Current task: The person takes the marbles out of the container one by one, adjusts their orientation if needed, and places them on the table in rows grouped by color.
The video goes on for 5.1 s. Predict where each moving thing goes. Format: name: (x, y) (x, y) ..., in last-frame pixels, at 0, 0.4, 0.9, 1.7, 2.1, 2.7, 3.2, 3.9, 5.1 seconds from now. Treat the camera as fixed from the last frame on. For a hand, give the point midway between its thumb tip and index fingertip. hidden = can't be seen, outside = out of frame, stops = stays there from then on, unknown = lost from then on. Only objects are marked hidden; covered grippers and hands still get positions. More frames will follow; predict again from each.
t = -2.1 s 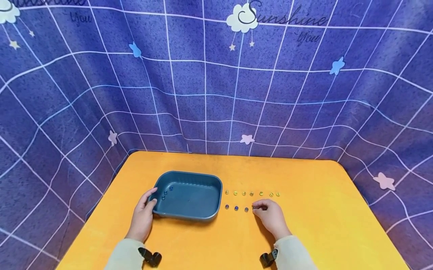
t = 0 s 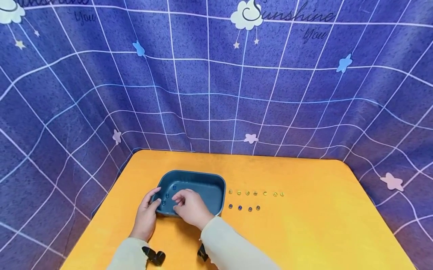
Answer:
blue glass marble: (167, 196) (167, 196) hidden hidden (176, 200) (191, 206) (197, 210) (229, 211) (276, 195)
right hand: (169, 204) (169, 204) (169, 209) (165, 208) (172, 201) (185, 206) (193, 211) (223, 213) (270, 195)

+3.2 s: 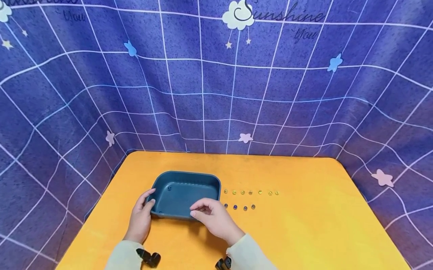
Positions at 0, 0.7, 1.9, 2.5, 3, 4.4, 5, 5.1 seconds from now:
blue glass marble: (191, 211) (223, 211) (270, 193) (265, 203) (264, 203) stops
right hand: (188, 211) (218, 212) (265, 194) (260, 203) (259, 203) (258, 196) (201, 212) (193, 212)

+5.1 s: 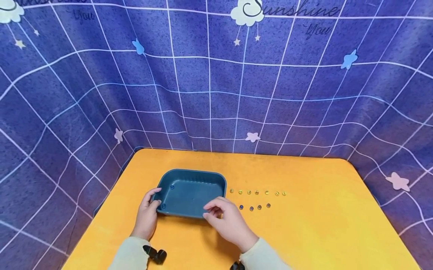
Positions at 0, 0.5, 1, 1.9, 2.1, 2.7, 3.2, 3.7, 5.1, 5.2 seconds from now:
blue glass marble: (164, 206) (164, 206) hidden hidden hidden (180, 208) (190, 199) (208, 198) (276, 204) (277, 204)
right hand: (198, 212) (179, 206) (169, 209) (170, 211) (170, 211) (175, 208) (184, 200) (203, 198) (271, 203) (271, 203)

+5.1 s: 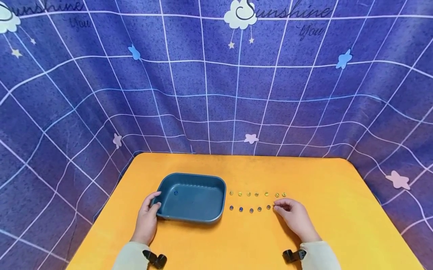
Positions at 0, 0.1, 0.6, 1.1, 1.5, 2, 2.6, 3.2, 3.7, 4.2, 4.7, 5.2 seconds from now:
right hand: (270, 205) (271, 204) (272, 205) (272, 205) (273, 204) (259, 196) (200, 193) (177, 201) (173, 211) (170, 214) stops

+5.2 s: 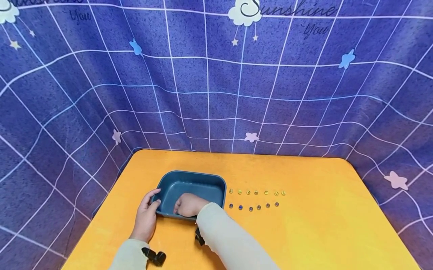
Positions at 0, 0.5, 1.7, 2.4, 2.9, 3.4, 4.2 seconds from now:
blue glass marble: hidden (179, 205) (212, 213) (239, 206) (281, 200) (289, 201) (285, 203)
right hand: (172, 213) (173, 205) (206, 213) (233, 206) (275, 200) (283, 202) (281, 205)

